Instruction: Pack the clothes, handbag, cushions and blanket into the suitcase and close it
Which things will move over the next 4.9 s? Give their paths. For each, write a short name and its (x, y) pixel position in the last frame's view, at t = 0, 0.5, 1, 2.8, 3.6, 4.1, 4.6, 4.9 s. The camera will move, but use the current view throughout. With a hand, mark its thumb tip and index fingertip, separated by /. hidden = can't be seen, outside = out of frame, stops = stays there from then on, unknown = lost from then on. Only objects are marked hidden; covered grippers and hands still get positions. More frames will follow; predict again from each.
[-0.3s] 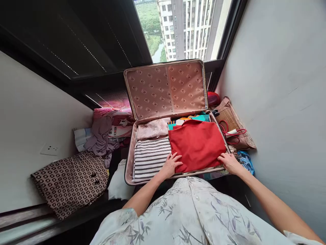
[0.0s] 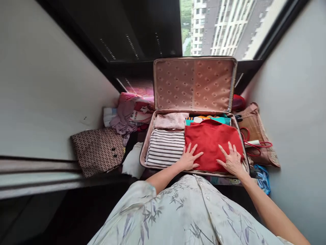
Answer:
white garment: (133, 161) (133, 161) (138, 158) (132, 157) (150, 138) (172, 149) (178, 149) (178, 150)
left hand: (198, 165)/(202, 153) (135, 157)/(136, 153) (129, 164)/(126, 166) (128, 168)/(126, 170) (121, 140)/(126, 136) (149, 152)/(147, 151) (151, 158)/(151, 150) (157, 140)/(159, 135)
right hand: (218, 158)/(219, 147) (208, 156)/(211, 144) (185, 155)/(186, 147) (125, 154)/(126, 150) (166, 137)/(173, 132) (191, 155)/(194, 148) (197, 152)/(200, 147) (196, 152)/(199, 147)

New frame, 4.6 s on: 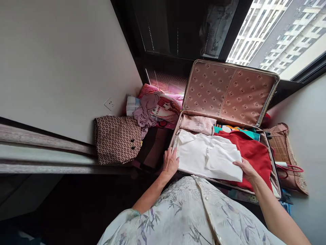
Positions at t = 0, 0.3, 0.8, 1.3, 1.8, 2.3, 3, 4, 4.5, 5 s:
white garment: (208, 155) (207, 156) (192, 149) (188, 151) (192, 149) stops
red and black knit sweater: (155, 146) (155, 146) (155, 146) (155, 146) (155, 146) (155, 146) (152, 143) (135, 145) (119, 157) (185, 151)
left hand: (180, 159)/(180, 150) (186, 141)/(189, 136) (175, 141)/(177, 142) (177, 154)/(178, 142) (188, 154)/(190, 140) (188, 161)/(190, 146) (152, 160)/(153, 152) (119, 133)/(124, 130) unknown
right hand: (233, 163)/(232, 158) (232, 162)/(233, 158) (191, 151)/(195, 139) (198, 150)/(205, 144) (197, 151)/(202, 141) (188, 158)/(191, 147) (190, 157)/(192, 147) (164, 149)/(165, 143) (162, 131)/(149, 139) (215, 154)/(213, 148)

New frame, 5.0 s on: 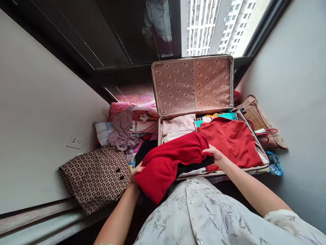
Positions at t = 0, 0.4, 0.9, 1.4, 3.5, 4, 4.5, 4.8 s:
red and black knit sweater: (172, 162) (193, 130) (192, 133) stops
dark gray folded garment: (145, 150) (145, 150) (145, 150) (145, 150) (142, 176) (175, 140) (178, 146) (179, 148)
right hand: (201, 152)/(198, 147) (216, 130)/(214, 121) (200, 135)/(198, 126) (200, 135)/(200, 128) (171, 159)/(164, 156) (184, 138)/(184, 129) (189, 147)/(190, 134) (187, 144)/(188, 132)

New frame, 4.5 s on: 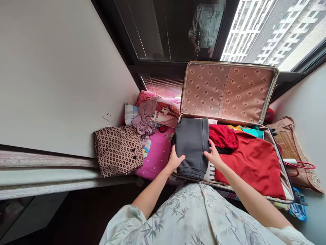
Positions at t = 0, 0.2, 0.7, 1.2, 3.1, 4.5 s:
lilac garment: (145, 118) (145, 118) (145, 118) (145, 118) (214, 107) (224, 160)
left hand: (185, 156)/(179, 144) (189, 159)/(181, 144) (196, 163)/(194, 146) (171, 144)/(174, 144) (206, 111)/(198, 91) (172, 175)/(173, 171)
right hand: (204, 151)/(207, 139) (204, 147)/(207, 136) (192, 138)/(193, 130) (185, 147)/(185, 139) (296, 97)/(257, 94) (268, 167)/(267, 163)

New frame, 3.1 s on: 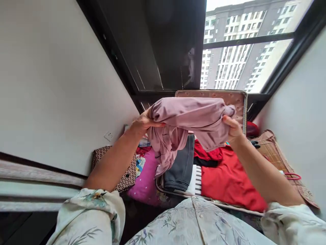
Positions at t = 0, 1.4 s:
lilac garment: (186, 122) (207, 172)
left hand: (165, 124)/(163, 112) (158, 188)/(160, 184)
right hand: (222, 112)/(209, 112) (246, 176)/(246, 172)

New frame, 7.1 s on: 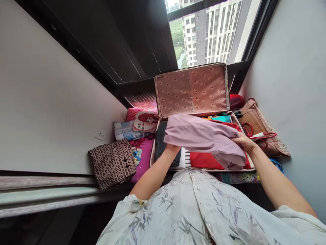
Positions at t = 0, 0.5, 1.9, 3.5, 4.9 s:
lilac garment: (204, 138) (215, 150) stops
right hand: (224, 138)/(220, 133) (220, 143)/(223, 134) (226, 161)/(227, 147) (175, 161)/(175, 152) unknown

